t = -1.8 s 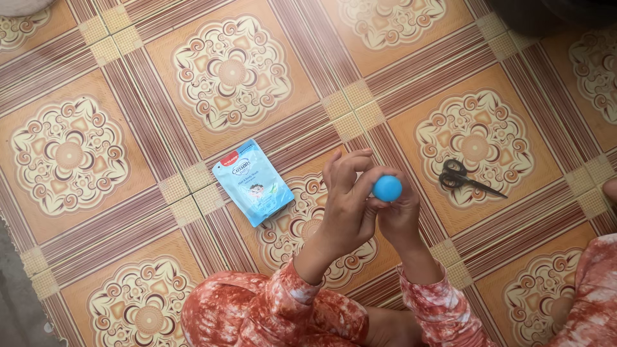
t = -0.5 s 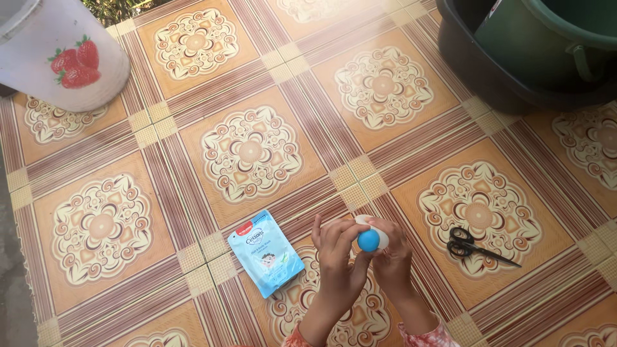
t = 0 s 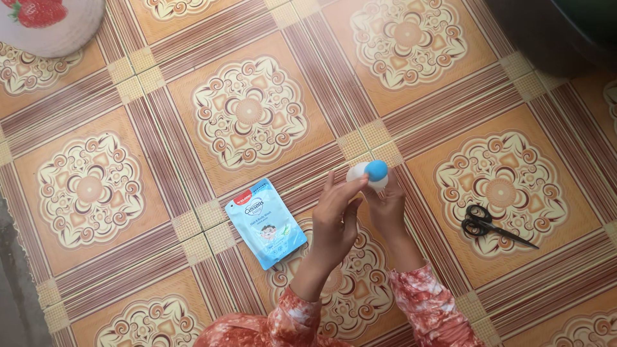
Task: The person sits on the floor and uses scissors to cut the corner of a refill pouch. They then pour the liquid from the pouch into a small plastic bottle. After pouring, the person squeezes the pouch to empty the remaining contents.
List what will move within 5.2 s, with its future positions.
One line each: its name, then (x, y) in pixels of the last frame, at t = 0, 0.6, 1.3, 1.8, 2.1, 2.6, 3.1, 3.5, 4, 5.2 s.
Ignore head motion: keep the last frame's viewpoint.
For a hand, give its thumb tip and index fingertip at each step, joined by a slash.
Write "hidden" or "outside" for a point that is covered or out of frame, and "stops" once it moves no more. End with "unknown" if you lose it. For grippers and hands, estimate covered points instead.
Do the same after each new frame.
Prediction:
small white plastic bottle: (364, 177) (368, 186) (363, 192) (361, 190) (361, 197) stops
blue bottle cap: (376, 171) (350, 193) (336, 197) (340, 201) stops
light blue refill pouch: (266, 223) (266, 223) (266, 223) (266, 223) (266, 223) (268, 215) (275, 213) (300, 245) (376, 289) (388, 284)
black-handled scissors: (492, 227) (492, 227) (492, 227) (492, 227) (492, 227) (473, 211) (430, 212) (422, 219) stops
left hand: (359, 200)/(366, 178) (358, 196)/(348, 178) (328, 183)/(335, 193) (345, 195)/(345, 191) (343, 203)/(324, 179) (241, 208)/(233, 225) (259, 189)/(265, 195) (280, 211)/(292, 209) (383, 256)/(390, 243) (388, 250)/(395, 245)
right hand: (361, 181)/(367, 171) (356, 193)/(361, 178) (357, 199)/(361, 184) (357, 200)/(359, 181) (358, 211)/(376, 175) (437, 214)/(445, 209) (435, 219)/(438, 210) (411, 236)/(414, 214) (429, 240)/(412, 240) (428, 244)/(423, 249)

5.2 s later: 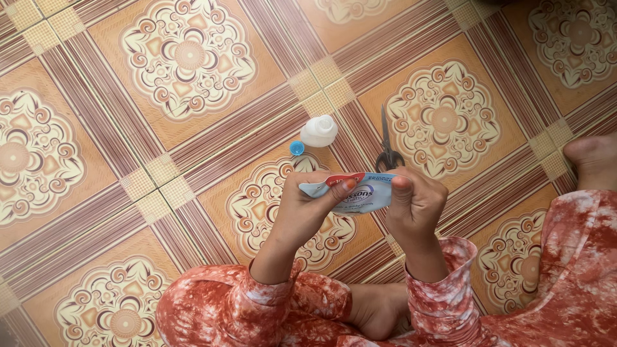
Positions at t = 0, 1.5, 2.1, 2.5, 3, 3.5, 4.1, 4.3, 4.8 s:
light blue refill pouch: (352, 192) (300, 173) (325, 179) (321, 191) (314, 184) (301, 168) (311, 184) (312, 185) (321, 196)
black-handled scissors: (387, 147) (394, 160) (388, 140) (384, 145) (371, 146) (342, 220) stops
left hand: (353, 186)/(359, 182) (306, 169)/(307, 170) (326, 173)/(324, 172) (335, 203)/(324, 187) (311, 174)/(314, 175) (293, 165)/(293, 163) (303, 180)/(301, 176) (303, 180)/(302, 175) (315, 190)/(313, 187)
right hand: (392, 173)/(387, 181) (389, 175)/(399, 166) (369, 176)/(378, 148) (356, 188)/(368, 156) (358, 189)/(360, 160) (334, 253)/(339, 213) (347, 253)/(343, 217) (353, 248)/(343, 218) (338, 246)/(338, 220)

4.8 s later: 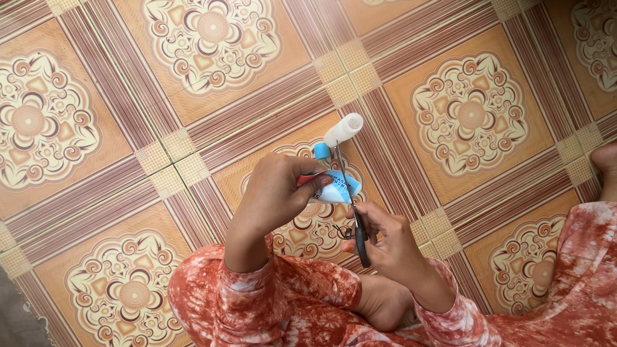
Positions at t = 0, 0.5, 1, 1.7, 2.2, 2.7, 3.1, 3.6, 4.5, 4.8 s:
light blue refill pouch: (334, 187) (331, 184) (338, 193) (321, 178) (356, 176) (388, 243) (402, 105) (394, 108) (401, 102) (400, 100)
black-handled scissors: (353, 207) (351, 202) (359, 202) (385, 170) (385, 172) (389, 224) stops
left hand: (327, 180)/(325, 177) (327, 176)/(326, 172) (339, 186)/(335, 182) (320, 178)/(323, 167) (352, 175)/(357, 164) (375, 234)/(384, 220) (371, 186)/(337, 59) (328, 137)/(341, 106) (346, 138)/(349, 102) (344, 136)/(349, 100)
right hand: (346, 238)/(348, 211) (341, 235)/(346, 213) (342, 230)/(350, 211) (391, 194)/(398, 178) (399, 192)/(394, 178) (349, 196)/(309, 239) (466, 90)/(416, 72) (458, 80)/(419, 63) (474, 70)/(448, 50) (471, 65)/(446, 50)

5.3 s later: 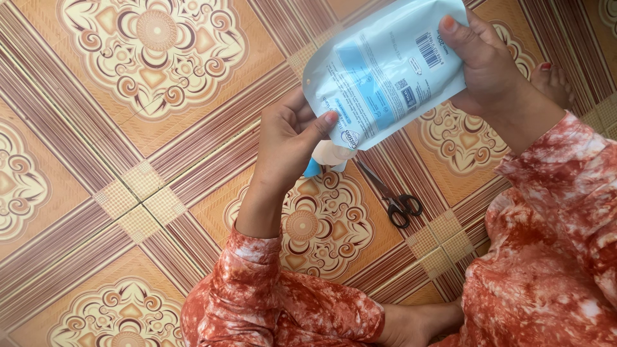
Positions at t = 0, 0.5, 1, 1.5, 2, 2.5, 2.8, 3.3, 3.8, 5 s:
light blue refill pouch: (385, 72) (385, 74) (387, 75) (383, 78) (379, 83) (463, 70) (503, 87) (469, 109) (409, 97) (412, 101)
left hand: (336, 114)/(333, 82) (337, 115)/(336, 83) (338, 116)/(337, 86) (337, 111)/(337, 82) (331, 100)/(335, 73) (252, 101)/(261, 77) (243, 114)/(248, 95) (257, 112)/(259, 95) (346, 134)/(353, 120) (347, 134)/(348, 112)
right hand: (448, 26)/(422, 14) (449, 28)/(425, 22) (451, 29)/(427, 24) (444, 33)/(414, 34) (431, 41)/(393, 46) (507, 39)/(457, 40) (539, 63)/(482, 73) (516, 62)/(467, 73) (477, 58)/(441, 63) (480, 68)/(452, 60)

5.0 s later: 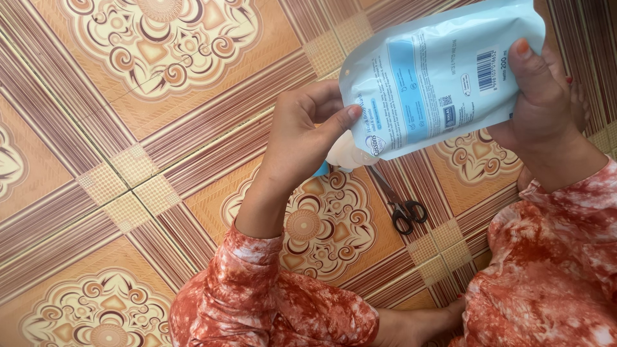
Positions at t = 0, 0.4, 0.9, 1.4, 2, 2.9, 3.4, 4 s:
light blue refill pouch: (436, 80) (438, 82) (443, 82) (445, 78) (420, 87) (401, 113) (261, 46) (297, 78)
black-handled scissors: (398, 203) (398, 203) (398, 203) (398, 203) (398, 203) (398, 203) (398, 203) (390, 157)
left hand: (359, 111)/(362, 87) (359, 110)/(362, 86) (361, 108)/(366, 85) (363, 107)/(368, 83) (361, 92)/(376, 82) (356, 89)/(341, 80) (235, 41)/(239, 42) (277, 59)/(276, 63)
right hand: (520, 49)/(486, 38) (522, 48)/(482, 35) (525, 48)/(484, 35) (528, 41)/(484, 34) (476, 49)/(435, 48) (429, 68)/(376, 101) (374, 193)/(391, 179) (396, 184)/(396, 170)

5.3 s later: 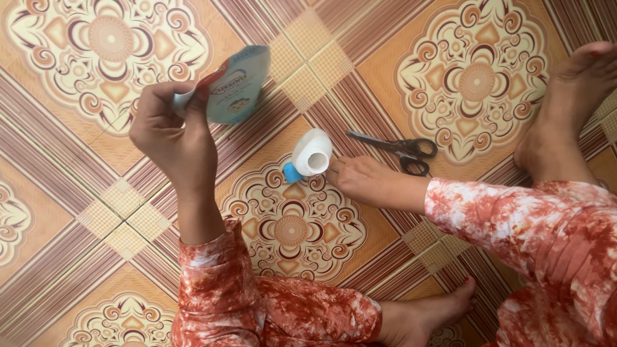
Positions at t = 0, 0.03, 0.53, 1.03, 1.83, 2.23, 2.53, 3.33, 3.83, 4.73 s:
light blue refill pouch: (232, 87) (231, 83) (303, 59) (423, 41) (362, 65) (364, 61) (363, 61) (369, 61) stops
left hand: (201, 81)/(193, 90) (200, 81)/(192, 89) (223, 13)/(197, 30) unknown
right hand: (345, 181)/(337, 175) (345, 182)/(340, 175) outside/(363, 28) (446, 8)/(372, 36) (428, 10)/outside outside outside outside/(420, 1) outside/(422, 6) outside

